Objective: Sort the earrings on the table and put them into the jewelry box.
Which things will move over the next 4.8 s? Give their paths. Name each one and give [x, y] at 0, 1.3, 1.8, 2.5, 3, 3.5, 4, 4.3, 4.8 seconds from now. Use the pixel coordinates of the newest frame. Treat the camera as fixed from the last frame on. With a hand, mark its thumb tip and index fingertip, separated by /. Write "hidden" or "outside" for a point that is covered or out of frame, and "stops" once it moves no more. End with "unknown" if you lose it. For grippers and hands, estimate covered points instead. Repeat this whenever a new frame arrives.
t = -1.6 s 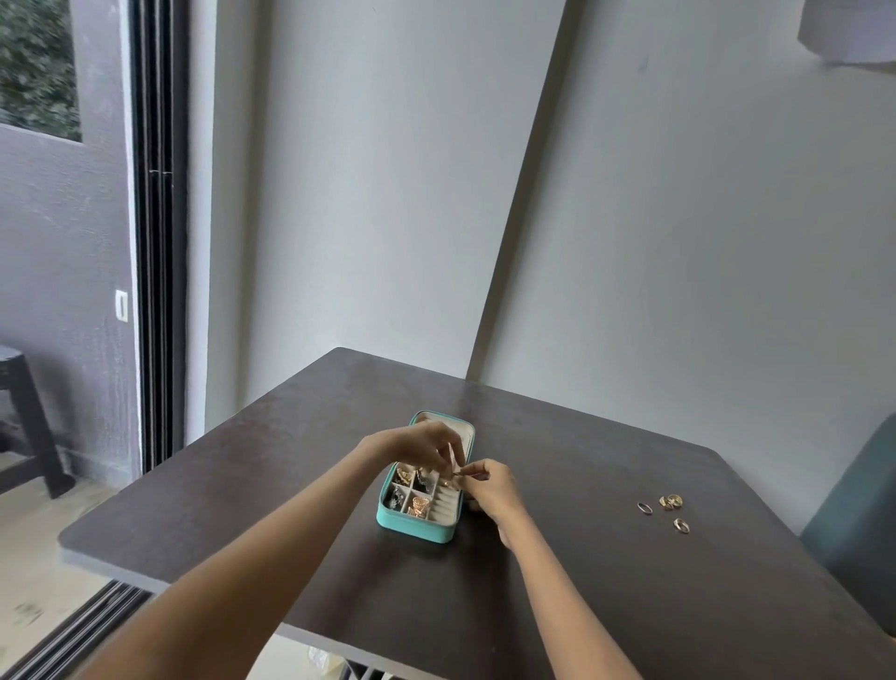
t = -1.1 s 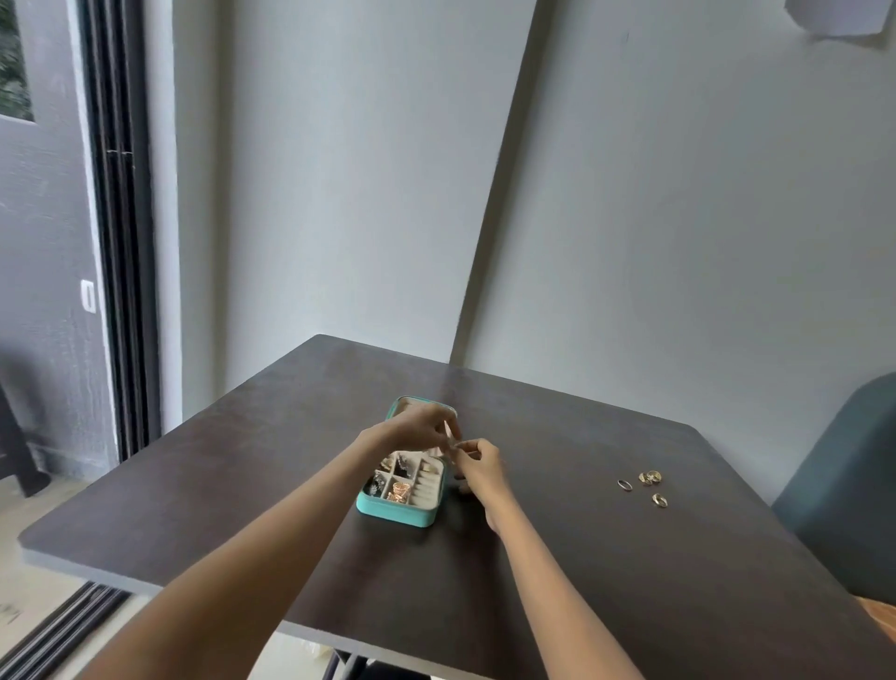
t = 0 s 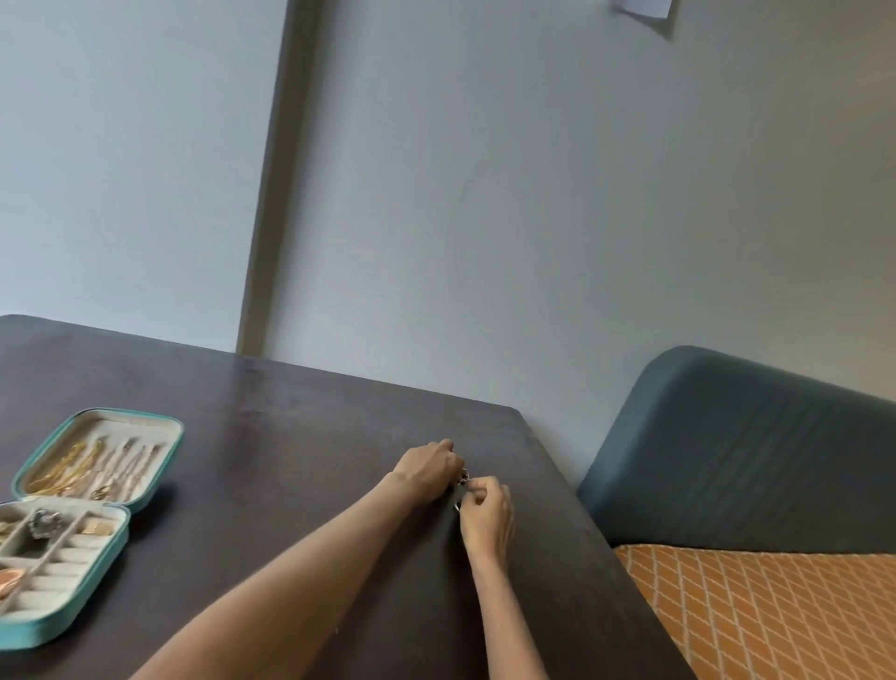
gold hoop earring: [462, 480] [92, 494] [66, 528] [71, 537] [80, 534] [96, 527] [95, 538] stops
left hand: [448, 469]/[449, 470] [132, 490]/[166, 467] [92, 527]/[111, 509] [91, 529]/[117, 507] [77, 526]/[112, 514] [105, 523]/[134, 479] [158, 472]/[167, 457] [332, 485]/[345, 482] [445, 473]/[455, 455]
right hand: [475, 492]/[469, 486] [135, 506]/[140, 480] [109, 532]/[124, 512] [112, 543]/[108, 526] [107, 531]/[118, 498] [116, 526]/[135, 508] [175, 485]/[186, 489] [370, 482]/[371, 490] [485, 493]/[484, 471]

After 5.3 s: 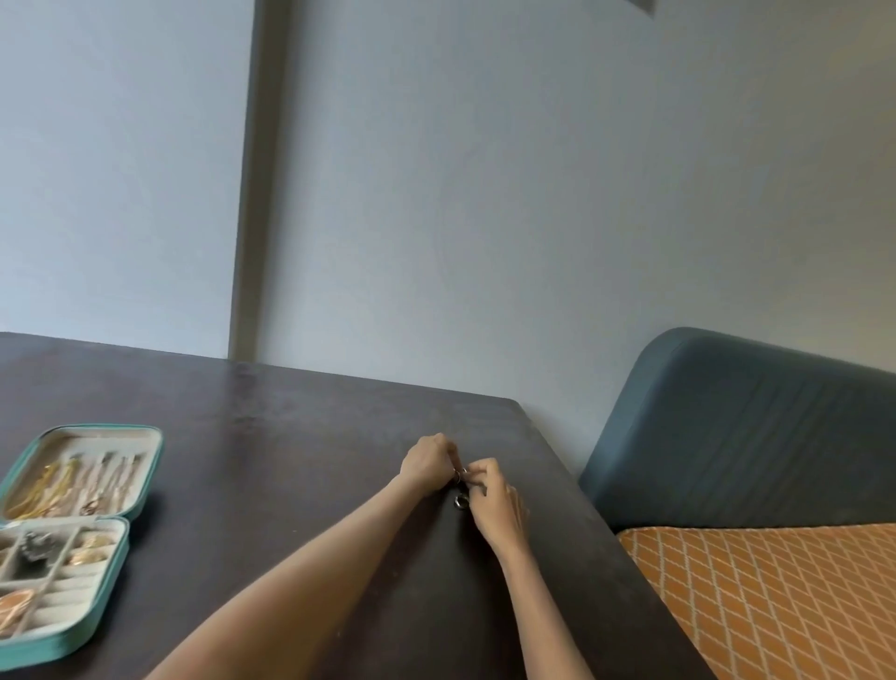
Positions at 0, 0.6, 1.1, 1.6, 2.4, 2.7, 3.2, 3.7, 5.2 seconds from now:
gold hoop earring: [463, 474] [448, 478] [444, 465] [307, 470] [72, 556] [66, 564] [84, 569] [79, 566] [78, 574]
left hand: [444, 467]/[455, 470] [430, 476]/[431, 473] [436, 466]/[443, 455] [310, 472]/[309, 468] [84, 547]/[106, 528] [81, 553]/[110, 523] [84, 556]/[112, 527] [91, 545]/[116, 523] [415, 505]/[428, 492]
right hand: [480, 490]/[470, 472] [467, 499]/[452, 478] [440, 479]/[444, 456] [305, 468]/[314, 475] [87, 564]/[74, 547] [84, 571]/[86, 550] [89, 552]/[105, 561] [96, 557]/[93, 545] [467, 503]/[471, 503]

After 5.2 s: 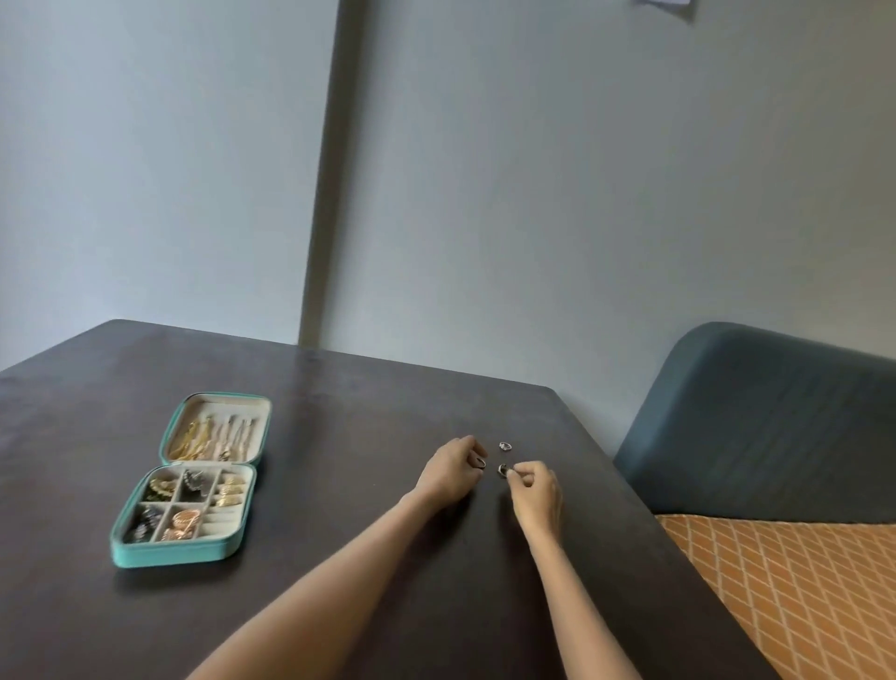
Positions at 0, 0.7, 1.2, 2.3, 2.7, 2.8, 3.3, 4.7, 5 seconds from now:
gold hoop earring: [504, 471] [463, 450] [338, 436] [218, 505] stops
silver hoop earring: [505, 446] [505, 446] [505, 446] [505, 446] [505, 446] [505, 446] [505, 446] [501, 448] [472, 439]
left hand: [469, 470]/[479, 461] [458, 450]/[462, 450] [345, 441]/[337, 444] [227, 496]/[251, 459] [227, 498]/[251, 453] [229, 497]/[252, 453] [231, 484]/[246, 453] [459, 440]/[469, 434] [468, 439]/[473, 428]
right hand: [513, 472]/[517, 472] [466, 451]/[461, 453] [349, 439]/[351, 427] [233, 505]/[229, 500] [231, 499]/[221, 506] [242, 496]/[222, 508] [253, 493]/[239, 512] [506, 445]/[504, 448] [479, 439]/[473, 445]

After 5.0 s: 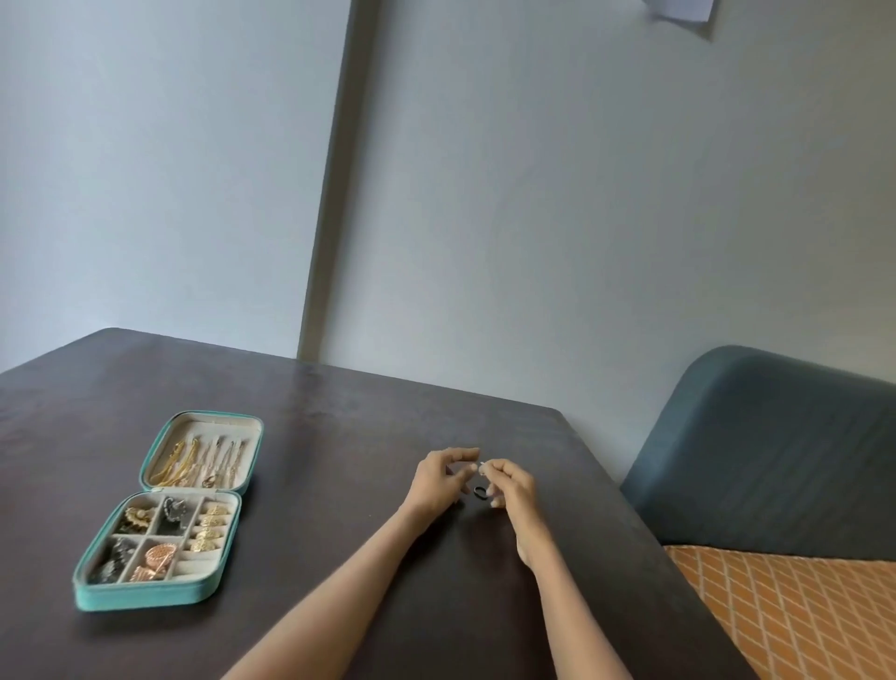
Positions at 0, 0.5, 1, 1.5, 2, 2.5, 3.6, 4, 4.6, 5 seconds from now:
silver hoop earring: [477, 467] [430, 449] [252, 489] [179, 551] [168, 571] [170, 569] [185, 572] stops
thin dark hoop earring: [482, 492] [482, 492] [482, 492] [482, 492] [482, 492] [482, 492] [481, 494] [456, 479] [345, 464] [238, 499]
left hand: [473, 467]/[479, 454] [430, 443]/[426, 462] [272, 481]/[278, 488] [205, 545]/[229, 514] [205, 540]/[229, 503] [205, 542]/[220, 507] [435, 479]/[452, 472] [451, 478]/[461, 475] [333, 474]/[331, 476] [204, 518]/[217, 509]
right hand: [485, 467]/[478, 474] [435, 450]/[435, 441] [287, 481]/[285, 469] [217, 547]/[218, 528] [202, 565]/[202, 545] [213, 551]/[215, 523] [489, 490]/[488, 491] [460, 479]/[448, 487] [341, 476]/[339, 466] [224, 515]/[225, 508]

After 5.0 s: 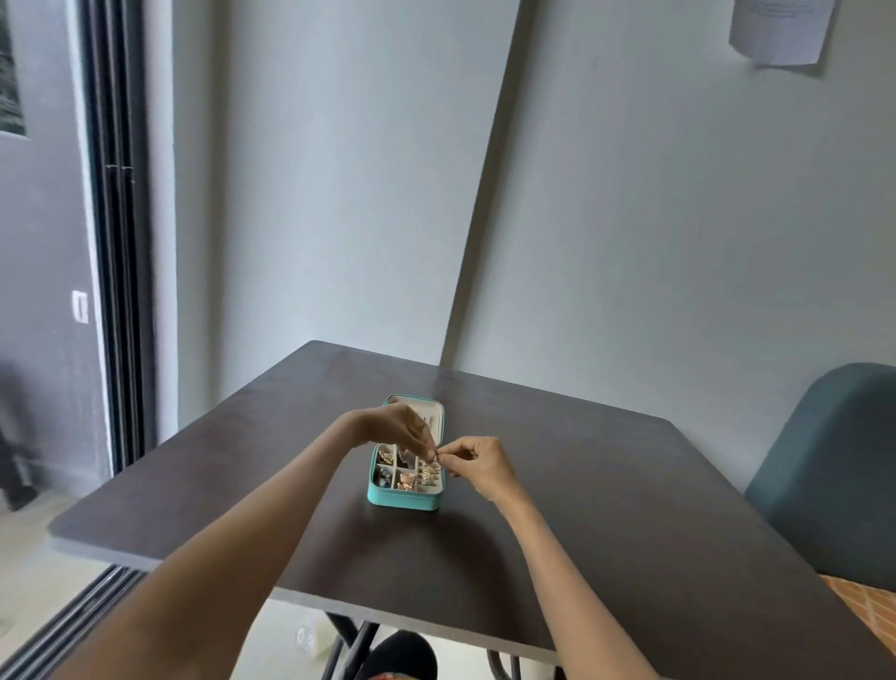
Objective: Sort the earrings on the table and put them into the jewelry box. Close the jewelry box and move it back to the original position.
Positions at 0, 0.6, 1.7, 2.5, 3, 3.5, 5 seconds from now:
teal jewelry box: [407, 464] [407, 464] [407, 464] [425, 467] [499, 455] [499, 453] [508, 435]
thin dark hoop earring: [437, 454] [426, 483] hidden [446, 495] [446, 495] hidden hidden
left hand: [429, 459]/[433, 455] [421, 478]/[431, 466] [404, 453]/[411, 442] [403, 438]/[405, 430] [469, 429]/[476, 414] [471, 433]/[480, 413] [504, 467]/[489, 412]
right hand: [437, 460]/[436, 456] [430, 485]/[430, 480] [429, 490]/[430, 478] [455, 443]/[448, 440] [518, 436]/[518, 421] [520, 437]/[518, 424] [491, 454]/[514, 425]

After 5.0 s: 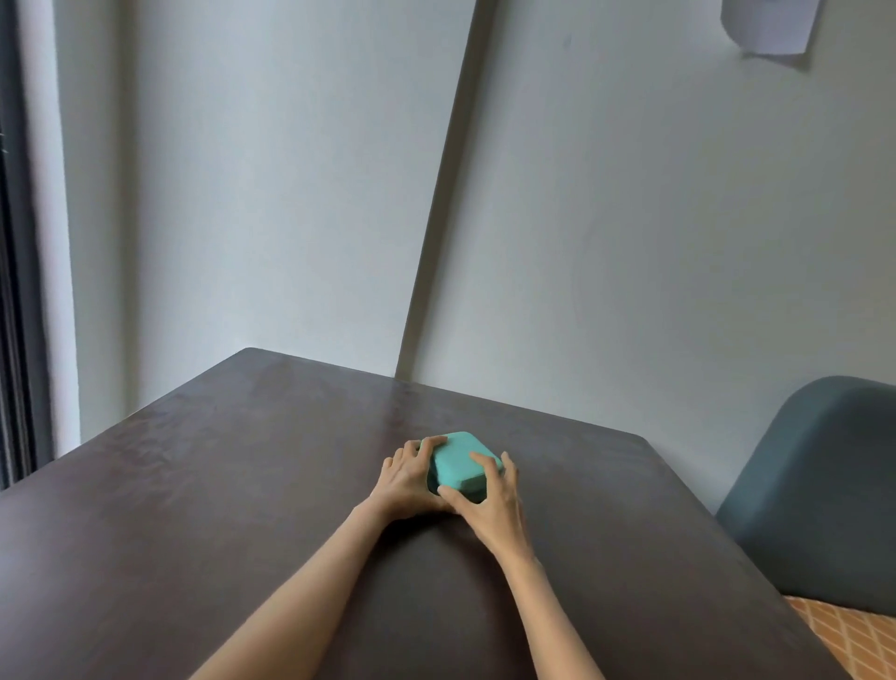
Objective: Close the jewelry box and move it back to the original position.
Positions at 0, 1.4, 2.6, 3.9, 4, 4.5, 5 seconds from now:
teal jewelry box: [463, 465] [463, 457] [477, 455] [461, 456] [460, 456] [459, 452] [410, 415]
left hand: [458, 506]/[443, 437] [423, 461]/[424, 467] [474, 479]/[475, 453] [478, 472]/[477, 454] [477, 473]/[477, 455] [474, 468]/[468, 432] [393, 434]/[397, 404]
right hand: [441, 492]/[471, 454] [453, 484]/[478, 447] [500, 484]/[506, 462] [488, 442]/[484, 441] [488, 444]/[483, 443] [498, 444]/[499, 445] [437, 417]/[440, 412]

